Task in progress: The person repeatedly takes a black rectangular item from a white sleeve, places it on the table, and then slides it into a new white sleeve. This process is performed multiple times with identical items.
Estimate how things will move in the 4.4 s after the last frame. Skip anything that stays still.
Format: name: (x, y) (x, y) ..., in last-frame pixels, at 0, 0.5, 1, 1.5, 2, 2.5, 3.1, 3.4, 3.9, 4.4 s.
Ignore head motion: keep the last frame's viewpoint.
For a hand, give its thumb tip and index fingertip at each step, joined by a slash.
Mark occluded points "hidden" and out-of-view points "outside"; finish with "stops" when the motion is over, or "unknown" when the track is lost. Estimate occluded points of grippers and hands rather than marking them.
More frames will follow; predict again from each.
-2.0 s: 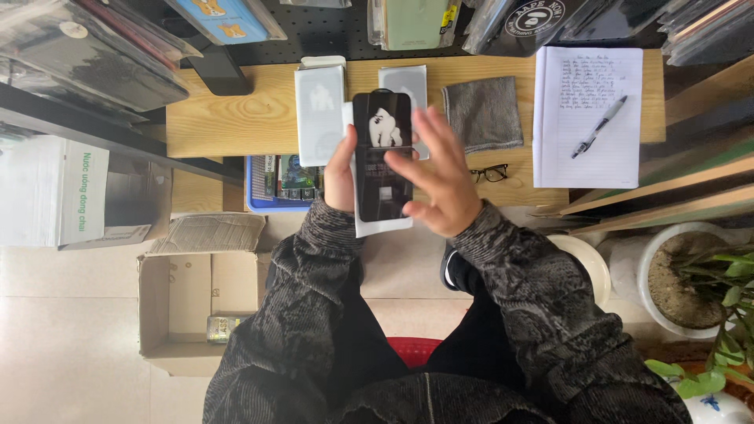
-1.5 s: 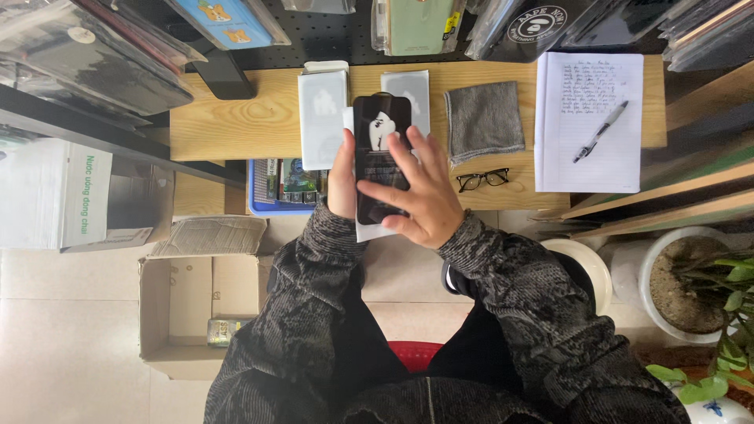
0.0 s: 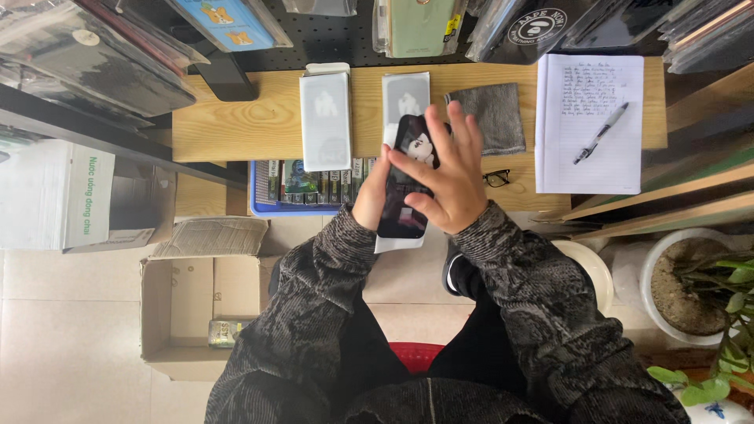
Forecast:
black glass screen protector: (409, 178) (425, 191) (410, 179) (410, 177) (373, 152) (348, 143) (337, 138) (349, 142) (340, 139) (341, 139)
white translucent sleeve: (397, 243) (409, 148) (382, 141) (377, 136) (375, 221) (363, 213) (346, 189) (347, 179) (344, 190) (344, 190)
left hand: (399, 142)/(428, 144) (429, 157)/(449, 146) (385, 156)/(430, 148) (380, 148)/(425, 147) (338, 133)/(385, 119) (305, 127)/(360, 109) (290, 129)/(334, 100) (301, 125)/(342, 100) (289, 127)/(312, 95) (290, 128)/(314, 95)
right hand: (410, 208)/(389, 159) (435, 185)/(426, 127) (449, 166)/(442, 114) (454, 164)/(443, 108) (427, 194)/(398, 148) (425, 202)/(385, 170) (405, 233)/(379, 182) (387, 237)/(369, 195) (412, 211)/(393, 170) (408, 216)/(393, 173)

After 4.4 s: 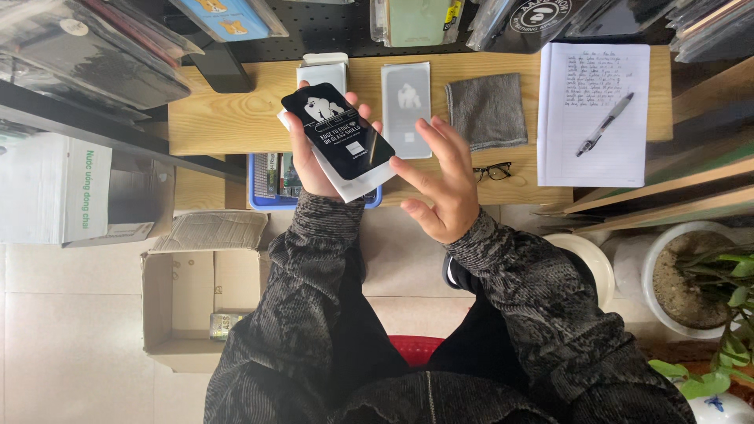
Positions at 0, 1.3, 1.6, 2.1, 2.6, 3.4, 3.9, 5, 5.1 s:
black glass screen protector: (338, 132) (378, 142) (405, 171) (416, 204) (425, 177) (456, 173) (451, 179) (447, 167) (448, 168)
white translucent sleeve: (342, 184) (357, 154) (386, 171) (404, 183) (406, 170) (383, 156) (380, 163) stops
left hand: (286, 121)/(310, 87) (361, 118)/(366, 99) (386, 144)/(395, 104) (436, 208)/(428, 127) (434, 193)/(413, 106) (400, 146)/(379, 99) (387, 141)/(401, 117) (397, 154)/(398, 124) (395, 156)/(398, 125)
right hand: (406, 210)/(391, 166) (401, 242)/(377, 209) (421, 216)/(395, 177) (434, 195)/(418, 145) (436, 161)/(445, 105) (498, 136)/(445, 105) (485, 146)/(436, 113) (482, 129)/(440, 103) (481, 126)/(440, 103)

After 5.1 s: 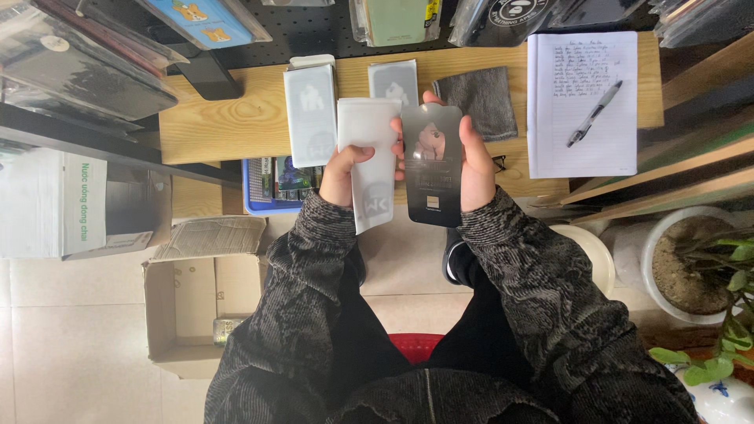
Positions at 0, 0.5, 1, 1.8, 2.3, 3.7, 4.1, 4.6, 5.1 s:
black glass screen protector: (434, 165) (435, 165) (432, 167) (415, 164) (376, 150) stops
white translucent sleeve: (369, 165) (368, 165) (368, 165) (401, 161) (368, 223) stops
left hand: (381, 155)/(383, 124) (381, 155)/(386, 120) (380, 156)/(383, 120) (424, 171)/(410, 117) (331, 156)/(408, 134) (340, 160)/(405, 136) (341, 157)/(401, 136) (341, 155)/(400, 140) (343, 159)/(403, 142)
right hand: (464, 122)/(423, 100) (469, 123)/(426, 99) (465, 131)/(423, 102) (439, 140)/(437, 96) (416, 127)/(408, 143) (412, 149)/(419, 179) (414, 163)/(410, 162) (411, 170)/(411, 162) (435, 158)/(417, 155)

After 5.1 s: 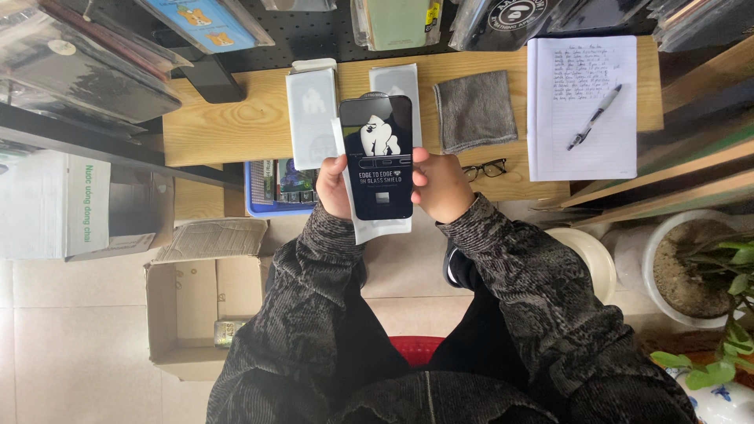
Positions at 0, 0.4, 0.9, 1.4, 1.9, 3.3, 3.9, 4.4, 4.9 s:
black glass screen protector: (378, 157) (376, 152) (376, 149) (374, 148) (375, 146) (400, 148) (441, 141) (460, 144) (457, 146)
white translucent sleeve: (369, 227) (368, 225) (368, 224) (368, 223) (368, 221) (383, 214) (403, 155) (413, 149) (414, 151)
left hand: (345, 161)/(404, 144) (340, 166)/(399, 153) (332, 150)/(410, 141) (334, 152)/(411, 139) (338, 147)/(412, 137) (380, 147)/(415, 135) (399, 152)/(404, 170) (408, 162)/(399, 175) (412, 165)/(407, 177)
right hand: (436, 161)/(418, 158) (429, 167)/(413, 165) (397, 178)/(413, 189) (405, 177)/(414, 188) (411, 178)/(413, 181) (433, 132)/(447, 93) (451, 121)/(471, 83) (485, 122)/(483, 80) (474, 122)/(480, 82)

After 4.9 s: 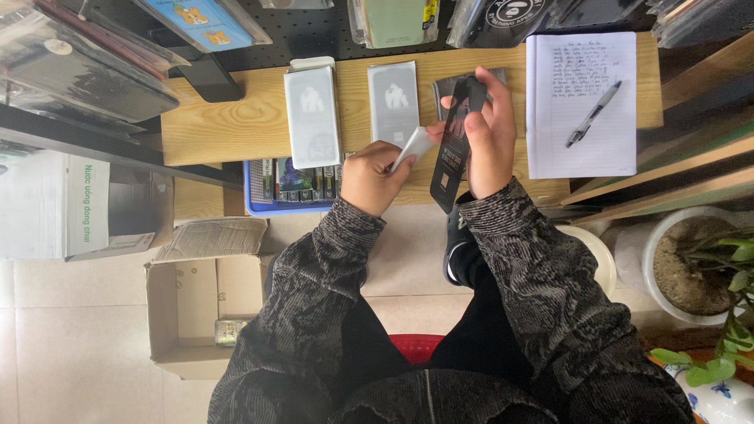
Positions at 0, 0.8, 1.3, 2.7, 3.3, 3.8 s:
black glass screen protector: (456, 144) (449, 146) (439, 154) (456, 127) (416, 129) hidden
white translucent sleeve: (412, 148) (409, 166) (403, 179) (403, 165) (405, 168) (398, 180)
left hand: (411, 163)/(406, 175) (410, 172)/(411, 152) (412, 166)/(414, 147) (415, 163)/(417, 156) (407, 156)/(405, 156) (396, 145)/(396, 147)
right hand: (472, 120)/(479, 79) (460, 123)/(468, 85) (447, 129)/(455, 92) (510, 90)/(515, 86) (418, 144)/(434, 98) (411, 153)/(405, 130)

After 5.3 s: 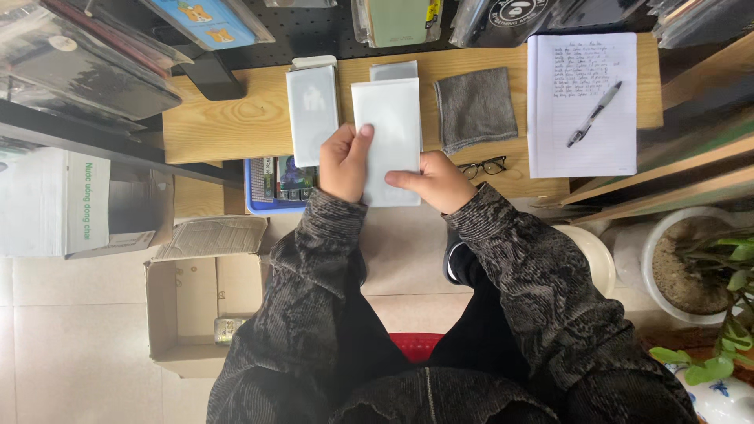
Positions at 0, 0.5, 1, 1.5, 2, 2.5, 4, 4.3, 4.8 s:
white translucent sleeve: (388, 143) (410, 155) (427, 169) (435, 166) (398, 129) (312, 115) stops
white sleeve containing screen protector: (394, 71) (394, 71) (394, 71) (394, 71) (394, 71) (394, 71) (400, 113) (403, 117) (394, 118)
left hand: (362, 133)/(368, 145) (391, 140)/(394, 154) (414, 157)/(409, 165) (450, 180)/(433, 166) (410, 143)/(400, 139) (320, 131)/(294, 119) (347, 137)/(314, 106) (363, 133)/(346, 106) (344, 114)/(322, 92)
right hand: (383, 181)/(386, 186) (397, 156)/(394, 163) (455, 115)/(444, 140) (440, 116)/(437, 133) (417, 146)/(419, 154) (398, 185)/(397, 179) (403, 149)/(427, 149) (410, 148)/(430, 149) (411, 143)/(421, 159)

